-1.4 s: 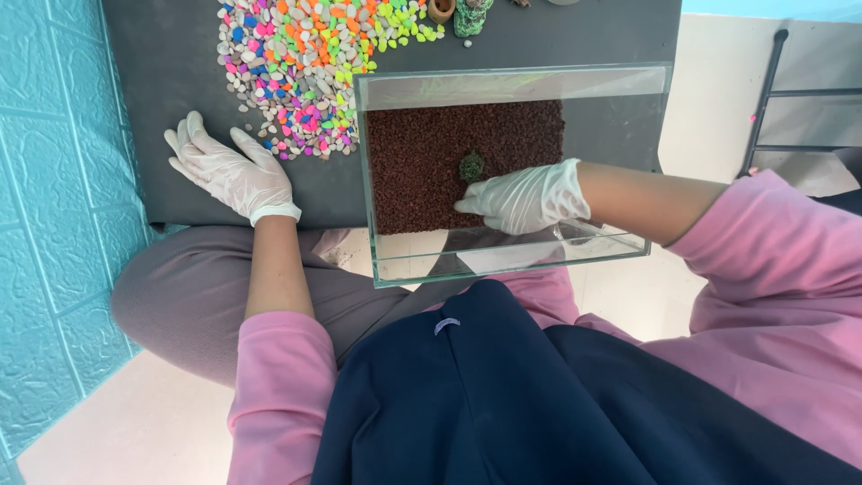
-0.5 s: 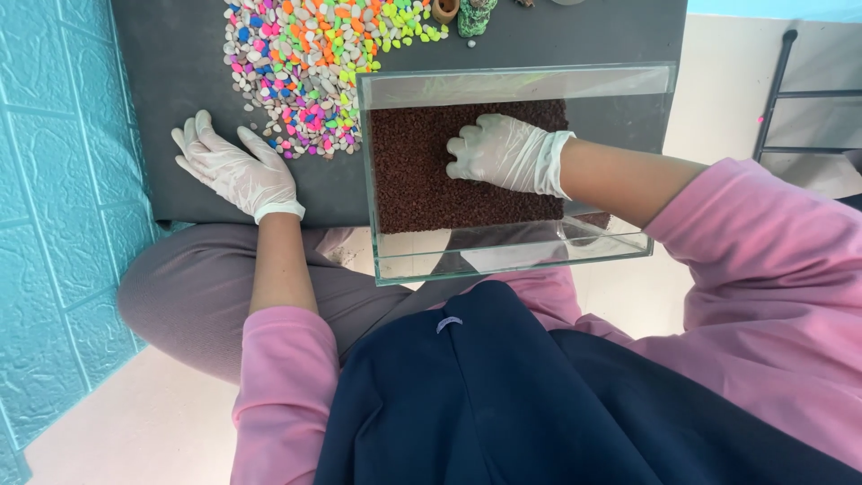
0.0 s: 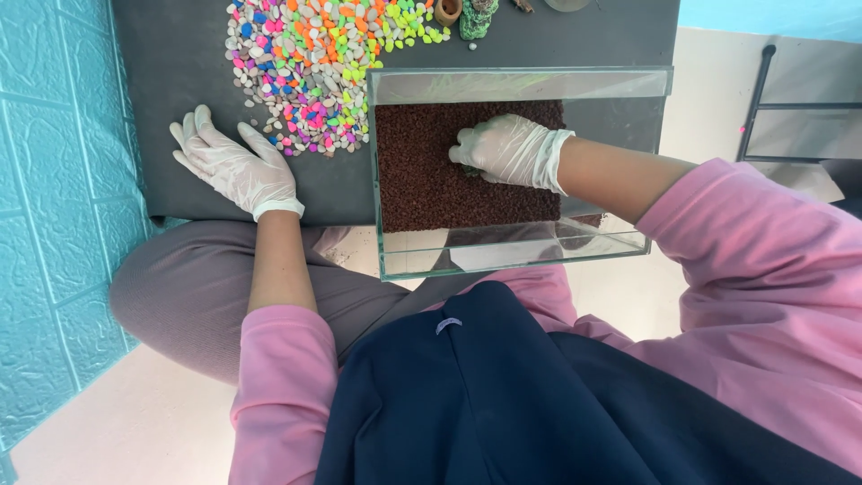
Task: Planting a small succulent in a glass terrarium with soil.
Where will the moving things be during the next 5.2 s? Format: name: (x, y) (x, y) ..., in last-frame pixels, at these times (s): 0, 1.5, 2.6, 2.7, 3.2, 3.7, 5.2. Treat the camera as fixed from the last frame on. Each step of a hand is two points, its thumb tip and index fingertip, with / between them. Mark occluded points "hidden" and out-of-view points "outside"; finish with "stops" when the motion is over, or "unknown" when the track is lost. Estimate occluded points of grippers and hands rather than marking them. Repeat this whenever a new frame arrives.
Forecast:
right hand: (489, 173)/(467, 158) (434, 164)/(447, 176) (501, 167)/(503, 188) (514, 194)/(515, 214) (496, 174)/(497, 181) (509, 155)/(508, 146) (491, 174)/(476, 163)

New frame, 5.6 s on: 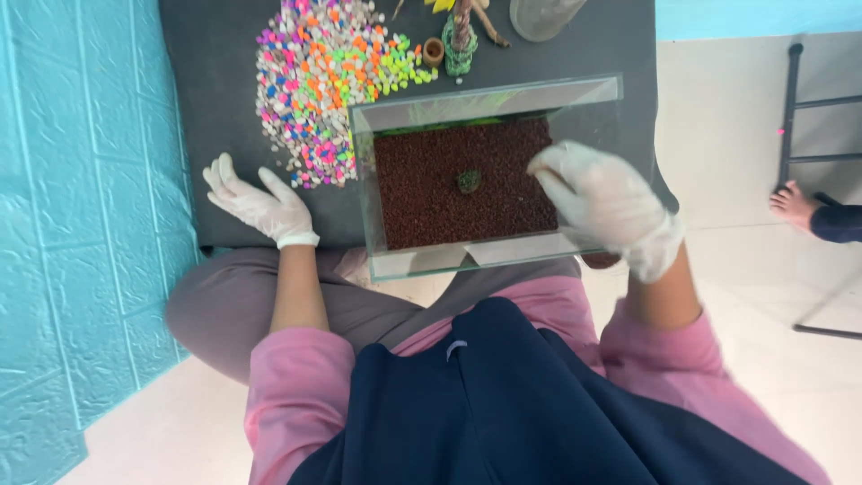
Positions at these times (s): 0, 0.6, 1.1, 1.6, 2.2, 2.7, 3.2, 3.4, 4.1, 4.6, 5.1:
left hand: (258, 165)/(221, 153) (466, 196)/(481, 155) (447, 193)/(468, 175) (452, 187)/(470, 169) (276, 177)/(269, 160) (297, 166)/(262, 153) (300, 165)/(264, 152) stops
right hand: (530, 180)/(534, 171) (552, 184)/(542, 169) (545, 193)/(542, 191) (549, 187)/(545, 191) (505, 150)/(518, 159) (468, 156)/(483, 152) (432, 174)/(409, 146) (419, 199)/(393, 150) (435, 247)/(410, 235) (426, 210)/(390, 201) (439, 202)/(425, 217)

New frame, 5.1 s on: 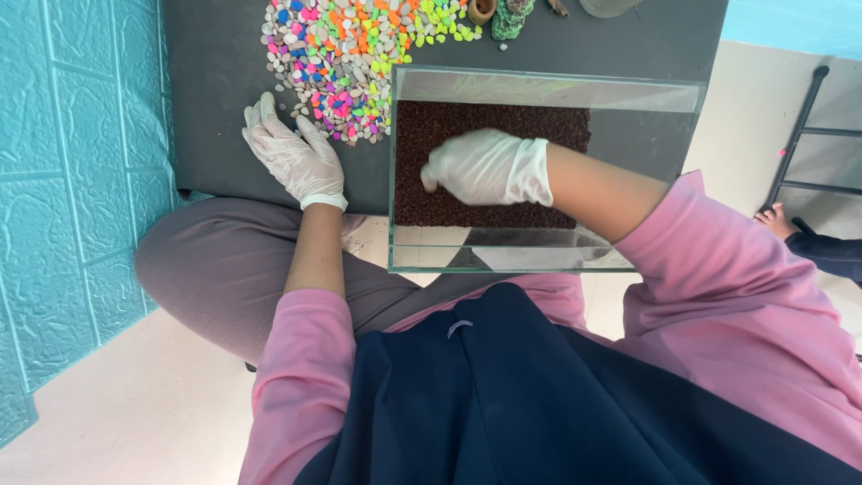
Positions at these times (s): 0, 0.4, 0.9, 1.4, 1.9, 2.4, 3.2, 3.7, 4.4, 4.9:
left hand: (303, 117)/(268, 93) (301, 119)/(267, 93) (301, 119)/(267, 96) (302, 119)/(266, 95) (303, 118)/(268, 95) (303, 119)/(269, 96) (300, 122)/(266, 97) (299, 121)/(265, 97) (299, 124)/(267, 100) (325, 148)/(295, 124)
right hand: (455, 187)/(436, 199) (447, 196)/(449, 207) (457, 213)/(470, 216) (422, 135)/(434, 142) (495, 132)/(510, 145) (536, 149)/(550, 160) (540, 198)/(541, 201) (518, 206)/(516, 197) (563, 204)/(566, 198) (580, 213)/(574, 212)

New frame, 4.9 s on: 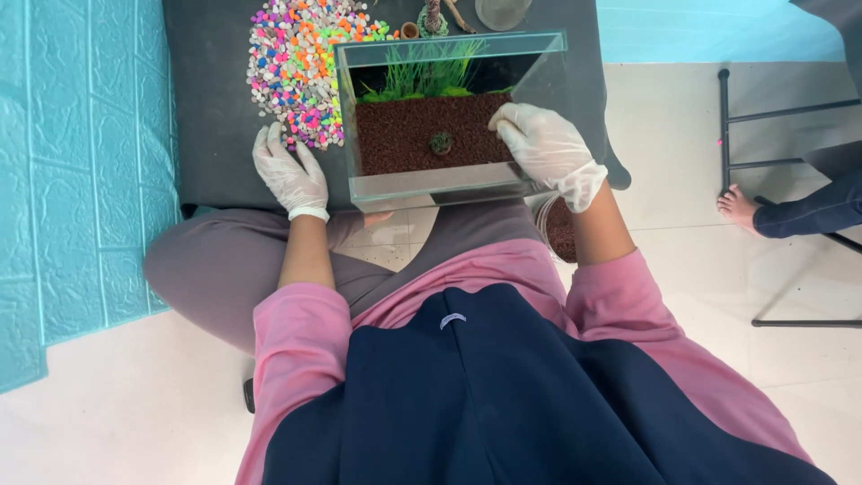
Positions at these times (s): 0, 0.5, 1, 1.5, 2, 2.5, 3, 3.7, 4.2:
left hand: (300, 142)/(274, 123) (291, 153)/(298, 142) (276, 109)/(272, 94) (258, 107)/(219, 96) (253, 104)/(223, 93) stops
right hand: (498, 125)/(496, 131) (511, 129)/(496, 135) (460, 100)/(454, 113) (417, 110)/(416, 122) (449, 121)/(423, 134) (444, 135)/(426, 145) (445, 144)/(435, 154) (458, 110)/(447, 117) (485, 133)/(480, 140)

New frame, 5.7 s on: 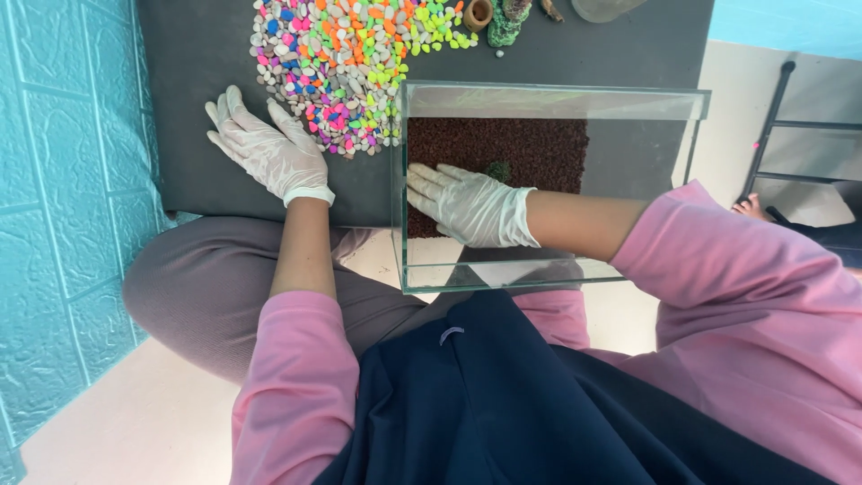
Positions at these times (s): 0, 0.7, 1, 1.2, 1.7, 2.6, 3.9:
left hand: (265, 106)/(232, 90) (270, 105)/(239, 87) (266, 105)/(237, 88) (267, 106)/(236, 87) (268, 104)/(236, 87) (266, 118)/(244, 98) (412, 245)/(390, 210)
right hand: (440, 225)/(405, 189) (435, 184)/(424, 192) (422, 218)/(412, 231) (441, 220)/(446, 236) (457, 216)/(467, 229) (580, 232)/(568, 220) (573, 292)/(603, 270)

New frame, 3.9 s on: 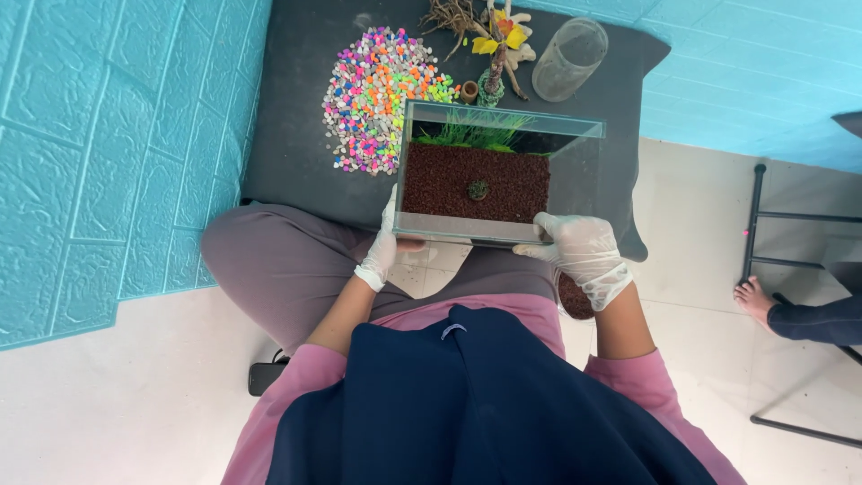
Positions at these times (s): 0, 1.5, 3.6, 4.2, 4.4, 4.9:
left hand: (400, 190)/(392, 182) (410, 103)/(406, 72) outside (401, 131)/(398, 123) stops

